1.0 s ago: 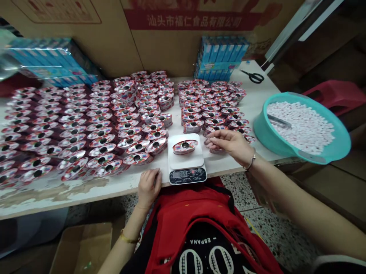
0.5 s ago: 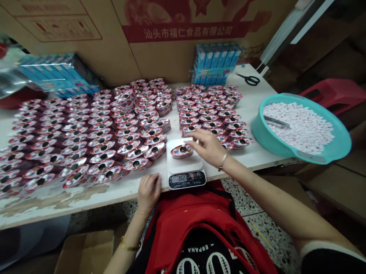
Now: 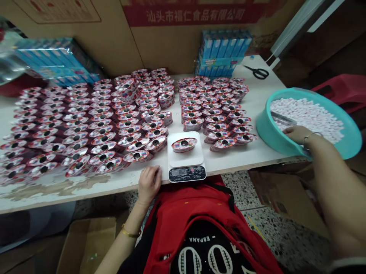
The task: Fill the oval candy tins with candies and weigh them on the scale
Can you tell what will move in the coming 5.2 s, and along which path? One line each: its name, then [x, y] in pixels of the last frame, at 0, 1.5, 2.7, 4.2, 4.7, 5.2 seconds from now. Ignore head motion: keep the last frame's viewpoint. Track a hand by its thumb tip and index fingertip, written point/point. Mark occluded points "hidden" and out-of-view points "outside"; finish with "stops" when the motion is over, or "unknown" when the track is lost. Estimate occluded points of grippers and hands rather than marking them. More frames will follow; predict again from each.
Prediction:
oval red candy tin: [184, 145] [184, 145] [247, 94] [246, 98] stops
handful of white candies: hidden hidden hidden hidden [310, 126] [192, 138]
left hand: [160, 172]/[161, 167] [161, 172]/[161, 168] [249, 93]/[248, 88] [182, 147]/[181, 134] [157, 163]/[155, 156] [163, 173]/[163, 168]
right hand: [276, 128]/[282, 131] [210, 134]/[212, 136] [239, 147]/[234, 152] [282, 135]/[283, 132] [310, 117]/[300, 121] [190, 141]/[187, 141]

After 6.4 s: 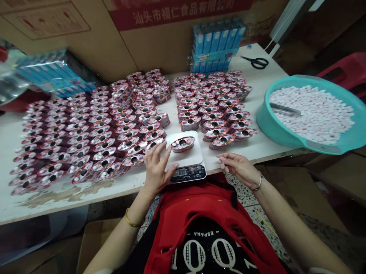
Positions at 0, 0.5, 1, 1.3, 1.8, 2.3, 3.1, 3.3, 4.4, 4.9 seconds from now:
oval red candy tin: [183, 144] [183, 143] [184, 146] [187, 145] [186, 147] [186, 145] [182, 144] [182, 143] [192, 128] [251, 87]
handful of white candies: [222, 164] [221, 161] [209, 161] [198, 155] [197, 157] [203, 157] [210, 158] [217, 161] [215, 154] [233, 153]
left hand: [176, 162]/[172, 146] [183, 152]/[180, 142] [183, 150]/[182, 142] [181, 150]/[184, 143] [180, 154]/[184, 145] [180, 154]/[185, 148] [181, 151]/[178, 138] [168, 149]/[163, 134] [191, 131]/[195, 119] [257, 87]/[254, 85]
right hand: [220, 158]/[218, 157] [221, 158]/[218, 158] [210, 155]/[207, 157] [199, 145]/[197, 148] [199, 147]/[195, 150] [195, 149]/[193, 150] [213, 154]/[210, 152] [219, 157]/[216, 155] [218, 146]/[212, 151] [238, 145]/[229, 150]

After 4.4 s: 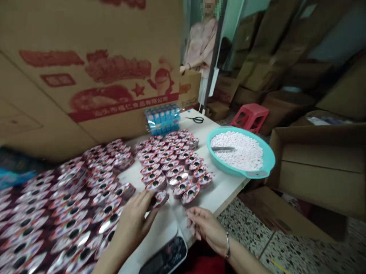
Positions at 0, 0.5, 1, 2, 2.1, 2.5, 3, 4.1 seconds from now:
oval red candy tin: [158, 199] [199, 141] [200, 148] stops
oval red candy tin: [127, 191] [127, 191] [133, 199] [151, 221] [151, 220] stops
handful of white candies: [189, 221] [206, 209] [206, 220] [195, 254] [195, 251] [182, 229] [148, 221] hidden
left hand: [158, 203]/[159, 189] [203, 142]/[201, 140] [139, 182]/[135, 171] [145, 230]/[140, 215] [134, 236]/[131, 222] [118, 273]/[120, 263] outside/[127, 266] [153, 233]/[159, 218]
right hand: [188, 211]/[186, 216] [207, 199]/[203, 205] [204, 210]/[200, 212] [191, 250]/[189, 247] [192, 252]/[188, 246] [175, 231]/[176, 226] [151, 221]/[148, 222] [236, 164]/[238, 167]

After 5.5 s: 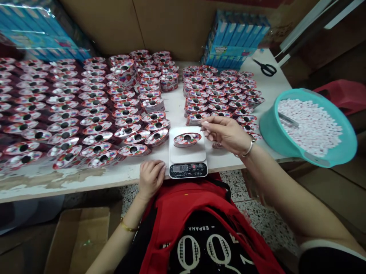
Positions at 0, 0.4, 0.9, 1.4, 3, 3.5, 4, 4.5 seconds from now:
left hand: [164, 168]/[166, 164] [164, 167]/[165, 164] [164, 167]/[165, 164] [164, 167]/[165, 163] [165, 166]/[165, 164] [165, 166]/[165, 163] [164, 167]/[165, 163] [190, 147]/[192, 131]
right hand: [202, 126]/[201, 125] [204, 130]/[202, 133] [185, 134]/[184, 138] [183, 130]/[182, 128] [288, 134]/[288, 137] [282, 115]/[279, 113] [197, 132]/[192, 129] [251, 156]/[247, 152]

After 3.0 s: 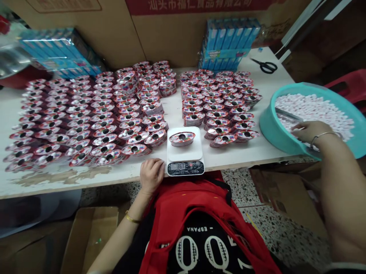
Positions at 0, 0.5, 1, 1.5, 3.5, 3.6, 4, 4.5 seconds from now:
oval red candy tin: [182, 139] [182, 139] [182, 139] [184, 136] [254, 104] stops
oval red candy tin: [153, 109] [153, 109] [153, 109] [153, 109] [153, 109] [153, 108] [156, 103] [187, 136]
left hand: [164, 164]/[164, 162] [163, 164]/[163, 162] [162, 165]/[163, 162] [184, 145]/[186, 130] [224, 95]/[224, 88] [185, 94]/[183, 91] [158, 102]/[155, 105] [190, 140]/[190, 131]
right hand: [289, 129]/[289, 133] [274, 109]/[272, 108] [187, 130]/[183, 127] [244, 152]/[241, 149] unknown

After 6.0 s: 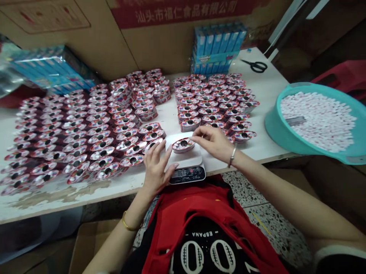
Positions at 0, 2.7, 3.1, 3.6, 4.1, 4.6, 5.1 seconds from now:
oval red candy tin: hidden [178, 133] [181, 145] stops
left hand: [176, 163]/[173, 146] [182, 131]/[176, 128] [178, 153]/[177, 141] [156, 173]/[157, 171] stops

